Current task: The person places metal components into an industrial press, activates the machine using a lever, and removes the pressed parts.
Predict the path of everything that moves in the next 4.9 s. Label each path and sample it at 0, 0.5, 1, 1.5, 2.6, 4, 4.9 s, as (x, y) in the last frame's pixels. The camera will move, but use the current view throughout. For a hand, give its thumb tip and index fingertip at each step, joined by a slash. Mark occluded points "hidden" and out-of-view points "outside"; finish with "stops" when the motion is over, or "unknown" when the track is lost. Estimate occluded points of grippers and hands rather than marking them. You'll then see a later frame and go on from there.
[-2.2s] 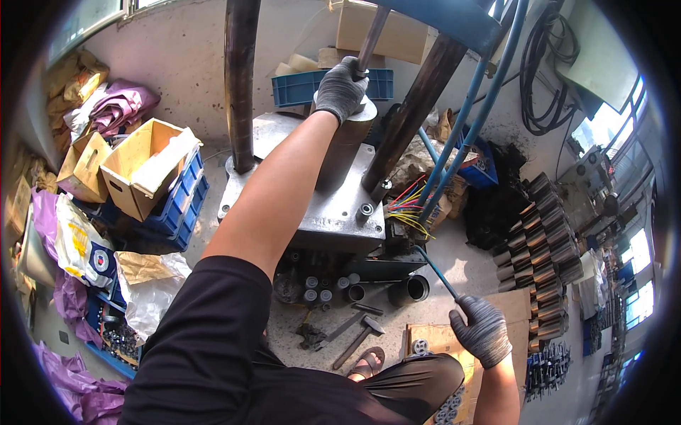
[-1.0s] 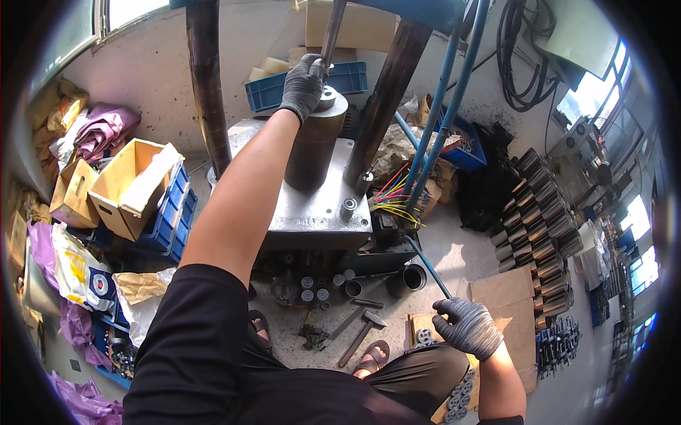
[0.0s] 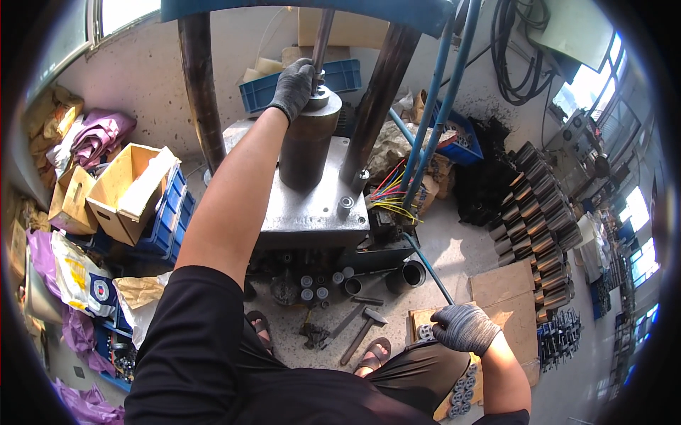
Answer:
blue press lever with ball knob: (431, 271) (433, 270) (431, 268) (431, 263) (456, 208) (453, 234) (455, 269)
left hand: (307, 69)/(320, 68) (308, 69)/(321, 72) (308, 69)/(321, 72) (307, 68)/(320, 72) (309, 68)/(320, 70) (274, 215)/(267, 203) (343, 265)/(349, 249)
right hand: (436, 323)/(437, 315) (439, 319)/(437, 310) (442, 313)/(439, 304) (444, 308)/(441, 298) (483, 143)/(484, 137) (476, 202)/(473, 190) (340, 290)/(345, 269)

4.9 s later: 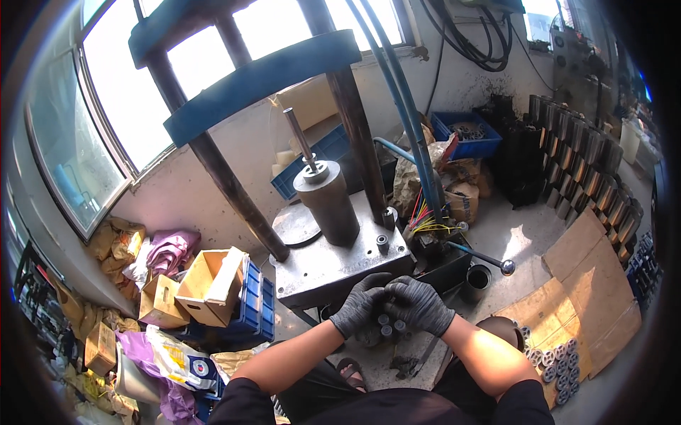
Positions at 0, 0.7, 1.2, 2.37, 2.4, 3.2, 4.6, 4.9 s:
blue press lever with ball knob: (478, 255) (478, 255) (478, 255) (458, 208) (458, 208) (462, 246) (471, 266) (471, 266)
plain steel rod: (299, 135) (300, 134) (267, 141) (279, 122) (280, 121) (299, 106) stops
steel crankshaft with round webs: (316, 172) (321, 167) (306, 160) (317, 151) (317, 150) (324, 147) stops
small metal bearing ring: hidden (388, 273) hidden (327, 175) stops
left hand: (388, 289)/(392, 275) (322, 157)/(314, 155) (307, 149)/(294, 140) (313, 135)/(304, 142) (313, 133)/(305, 140) (318, 122)/(314, 131) stops
right hand: (387, 308)/(387, 291) (388, 284)/(390, 272) (334, 181)/(335, 173) (447, 160)/(444, 143) (446, 158)/(442, 137) (477, 264)/(473, 242) (486, 308)/(494, 307) (485, 310)/(494, 308)

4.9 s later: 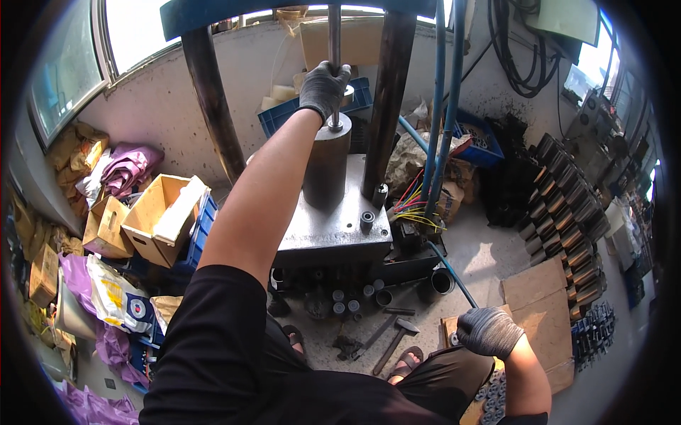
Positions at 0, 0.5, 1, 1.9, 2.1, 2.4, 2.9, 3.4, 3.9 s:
blue press lever with ball knob: (454, 277) (455, 276) (454, 275) (470, 220) (470, 218) (469, 231) (465, 269) stops
plain steel rod: (334, 41) (334, 43) (336, 44) (336, 44) (326, 48) (298, 168) (295, 209) stops
steel crankshaft with round webs: (344, 96) (343, 98) (344, 98) (344, 98) (346, 105) (350, 230) (337, 251) (390, 328) (378, 318)
small metal bearing ring: (335, 127) (335, 127) (335, 127) (335, 127) (344, 132) (369, 265) (360, 275) (369, 279) (379, 284)
left hand: (347, 67)/(337, 76) (348, 69)/(338, 78) (349, 69)/(338, 78) (347, 69)/(340, 77) (346, 80)/(347, 80) (317, 188)/(344, 195) (321, 221)/(334, 233) (384, 324)/(399, 318) (375, 296)/(381, 276)
right hand: (459, 327)/(466, 327) (459, 320)/(463, 318) (464, 323)/(462, 316) (485, 162)/(487, 157) (484, 161)/(486, 157) (490, 183)/(491, 177) (429, 310)/(426, 296) (410, 283)/(379, 287) (381, 302)/(368, 295)

